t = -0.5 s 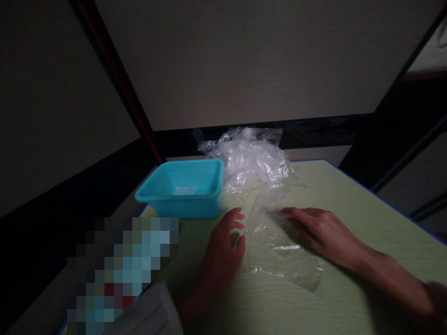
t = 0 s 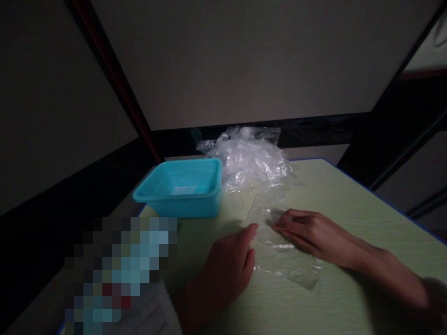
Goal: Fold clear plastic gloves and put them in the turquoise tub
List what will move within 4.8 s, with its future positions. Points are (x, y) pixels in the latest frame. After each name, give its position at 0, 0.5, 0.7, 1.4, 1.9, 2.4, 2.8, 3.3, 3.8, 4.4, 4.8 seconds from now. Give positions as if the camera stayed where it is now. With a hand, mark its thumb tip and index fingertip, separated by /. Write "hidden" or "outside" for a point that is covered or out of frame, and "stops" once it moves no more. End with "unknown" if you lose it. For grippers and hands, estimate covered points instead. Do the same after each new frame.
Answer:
clear plastic glove: (279, 242) (277, 242) (275, 245) (275, 268) (270, 262) (268, 257) (268, 252) stops
left hand: (249, 250)/(260, 227) (244, 245)/(250, 213) (244, 244)/(243, 210) (241, 241)/(233, 203) (248, 248)/(243, 208) (249, 250)/(249, 212) (282, 313)/(290, 265) outside/(306, 289) outside/(301, 289) outside/(307, 292) outside/(308, 294)
right hand: (282, 233)/(271, 234) (280, 235)/(270, 235) (280, 241)/(271, 245) (280, 290)/(264, 293) (272, 248)/(258, 226) (279, 253)/(265, 213) (278, 243)/(266, 215) (297, 201)/(289, 194) (285, 217)/(270, 210) (277, 234)/(261, 224) (270, 242)/(256, 214)

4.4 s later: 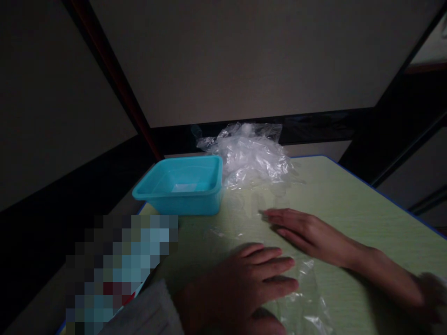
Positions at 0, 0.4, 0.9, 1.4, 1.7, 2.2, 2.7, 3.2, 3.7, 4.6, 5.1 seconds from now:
left hand: outside/(309, 289) outside/(310, 292) outside/(308, 291) outside/(306, 290) outside/(307, 291) outside/(308, 293) outside/(308, 293) outside/(307, 292) outside/(314, 296) (248, 224)/(248, 205) (253, 230)/(249, 204)
right hand: (278, 231)/(262, 221) (271, 239)/(257, 211) (305, 212)/(304, 209) (299, 225)/(311, 217) (304, 202)/(319, 210) (267, 257)/(246, 234) (271, 240)/(255, 212) (274, 225)/(261, 201) (278, 222)/(265, 200) (274, 217)/(261, 200) (272, 226)/(259, 205)

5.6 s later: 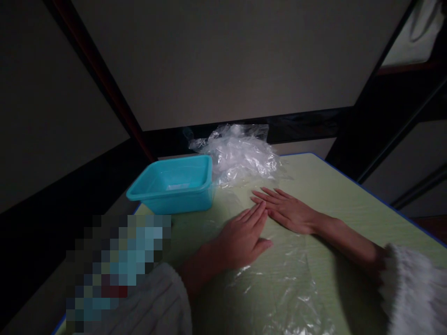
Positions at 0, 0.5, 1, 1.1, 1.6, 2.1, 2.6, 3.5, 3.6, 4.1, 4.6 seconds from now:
left hand: (273, 246)/(269, 214) (288, 302)/(285, 246) outside/(316, 300) outside/(322, 315) outside/(327, 331) outside (315, 320)/(323, 265) unknown

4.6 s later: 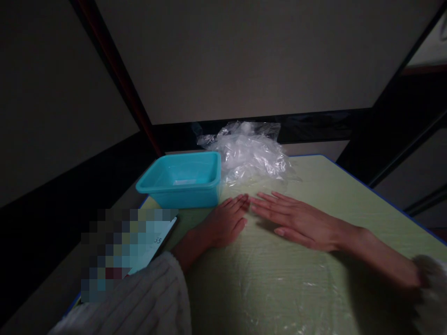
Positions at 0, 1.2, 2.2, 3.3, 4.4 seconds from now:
left hand: (245, 221)/(251, 204) (244, 221)/(251, 203) (285, 262)/(287, 235) outside/(327, 283) outside/(326, 301)
right hand: (271, 234)/(248, 209) outside/(237, 317) (282, 217)/(264, 204) (286, 210)/(272, 191) (294, 209)/(274, 199)

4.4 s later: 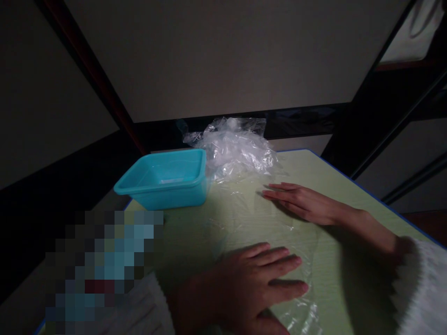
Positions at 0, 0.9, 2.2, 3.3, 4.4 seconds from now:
clear plastic glove: (260, 242) (265, 227) (267, 233) stops
left hand: outside/(308, 290) (266, 268)/(271, 249) (254, 255)/(251, 217) (252, 265)/(246, 214) (251, 265)/(246, 215)
right hand: (280, 202)/(260, 194) (287, 201)/(266, 190) (285, 246)/(261, 197) (296, 258)/(264, 203) (297, 258)/(262, 200)

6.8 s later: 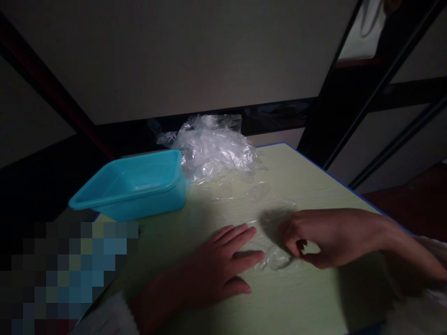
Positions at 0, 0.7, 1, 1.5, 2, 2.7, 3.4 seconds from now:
clear plastic glove: (249, 231) (249, 230) (248, 229) (249, 229) (248, 230) (250, 237) (254, 240)
left hand: (254, 300)/(264, 257) (255, 309)/(260, 254) (265, 322)/(268, 260) (267, 334)/(276, 273) (261, 317)/(265, 253) (268, 321)/(274, 271) (259, 298)/(261, 243)
right hand: (317, 256)/(305, 269) (269, 228)/(267, 227) (262, 211)/(260, 209) (259, 214)/(257, 212) (285, 234)/(300, 235) (311, 248)/(321, 245) (278, 215)/(286, 214)

